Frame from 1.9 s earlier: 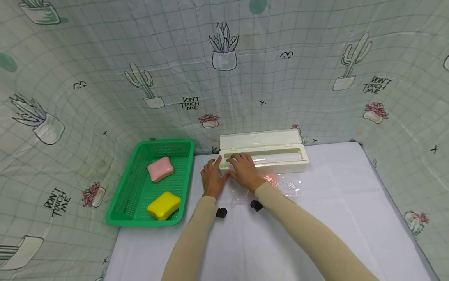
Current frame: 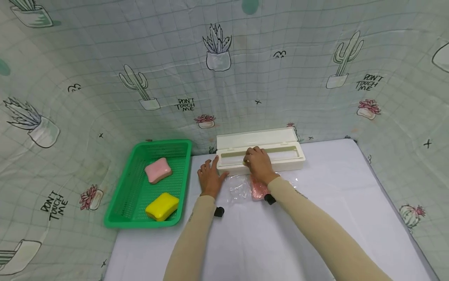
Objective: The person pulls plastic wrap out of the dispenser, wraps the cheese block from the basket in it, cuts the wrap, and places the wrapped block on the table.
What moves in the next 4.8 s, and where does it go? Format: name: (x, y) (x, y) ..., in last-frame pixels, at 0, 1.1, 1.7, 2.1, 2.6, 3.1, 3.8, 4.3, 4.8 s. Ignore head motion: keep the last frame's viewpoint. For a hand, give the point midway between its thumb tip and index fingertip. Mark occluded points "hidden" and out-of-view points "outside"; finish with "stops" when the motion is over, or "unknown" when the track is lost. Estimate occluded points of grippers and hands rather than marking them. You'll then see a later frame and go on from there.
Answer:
green slide cutter: (246, 162) (274, 159) (287, 157) (297, 157) stops
left hand: (225, 163) (225, 163) (225, 164) (225, 164) (224, 165) (235, 177) (239, 190) (235, 192) (231, 192)
right hand: (245, 162) (273, 160) (286, 158) (296, 157) (302, 157) (283, 166) (271, 168) (268, 171) (281, 173)

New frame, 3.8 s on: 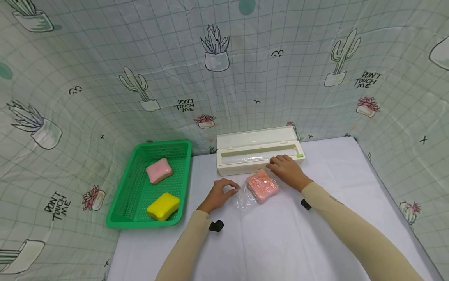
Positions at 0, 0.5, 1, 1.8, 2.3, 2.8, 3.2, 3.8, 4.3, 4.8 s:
left hand: (240, 189) (235, 191) (231, 191) (231, 191) (230, 186) (265, 190) (257, 188) (265, 205) (262, 202) (257, 197)
right hand: (270, 167) (268, 170) (281, 172) (285, 177) (288, 177) (267, 186) (264, 192) (281, 191) (272, 196) (269, 191)

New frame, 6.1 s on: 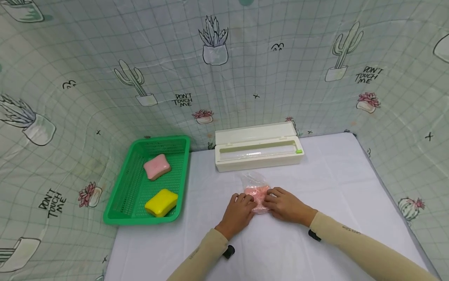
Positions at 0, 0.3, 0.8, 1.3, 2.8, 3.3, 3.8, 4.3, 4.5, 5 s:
pink cheese block: (258, 198) (259, 199) (261, 201) (261, 201) (261, 200) (259, 199) (260, 198) (255, 198) (254, 198) (269, 192)
clear plastic wrap sheet: (257, 194) (257, 194) (259, 193) (260, 199) (261, 200) (259, 199) (260, 198) (255, 198) (254, 198) (269, 192)
left hand: (257, 207) (256, 195) (249, 179) (253, 188) (256, 204) (258, 202) (250, 193) (247, 193) (250, 196) (264, 191)
right hand: (268, 205) (265, 197) (258, 174) (264, 188) (269, 199) (268, 197) (266, 186) (261, 193) (262, 196) (276, 190)

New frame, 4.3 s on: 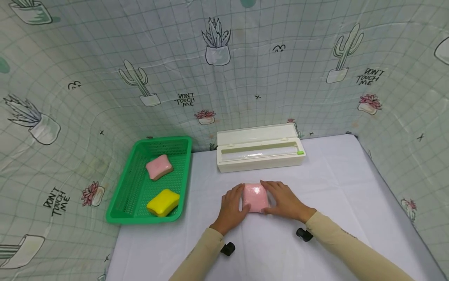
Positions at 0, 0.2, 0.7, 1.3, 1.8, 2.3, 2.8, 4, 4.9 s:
pink cheese block: (256, 198) (256, 199) (270, 193) (305, 191) (320, 186) (330, 189) (326, 195) stops
clear plastic wrap sheet: (256, 198) (256, 198) (271, 192) (306, 191) (320, 185) (330, 188) (326, 195) stops
left hand: (249, 193) (252, 197) (265, 192) (296, 192) (310, 187) (320, 190) (314, 190) (236, 160) (234, 160)
right hand: (262, 194) (263, 197) (278, 191) (311, 189) (327, 185) (337, 187) (338, 188) (291, 160) (285, 156)

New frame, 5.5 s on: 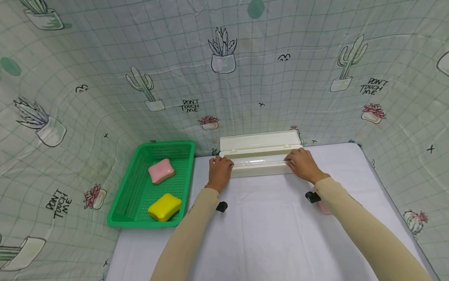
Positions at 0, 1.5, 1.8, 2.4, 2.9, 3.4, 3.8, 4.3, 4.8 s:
clear plastic wrap sheet: (259, 162) (258, 160) (259, 160) (260, 160) (261, 159) (261, 158) (261, 155) (260, 150) (260, 146)
left hand: (235, 164) (232, 163) (232, 163) (231, 161) (231, 161) (229, 158) (226, 154) (223, 148) (220, 140)
right hand: (287, 161) (288, 156) (289, 155) (293, 155) (295, 156) (297, 151) (299, 146) (300, 139) (302, 131)

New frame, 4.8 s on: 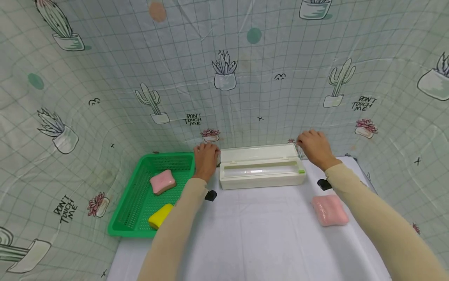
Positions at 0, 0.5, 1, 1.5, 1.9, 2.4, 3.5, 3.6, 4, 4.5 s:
clear plastic wrap sheet: (259, 157) (259, 153) (259, 148) (259, 145) (260, 144) (259, 140) (260, 133) (260, 133) (262, 136) (266, 163)
left hand: (221, 150) (218, 142) (217, 135) (214, 128) (212, 122) (210, 114) (208, 102) (207, 101) (207, 110) (212, 163)
right hand: (299, 143) (300, 134) (302, 125) (304, 116) (306, 109) (307, 101) (314, 89) (314, 89) (321, 97) (332, 155)

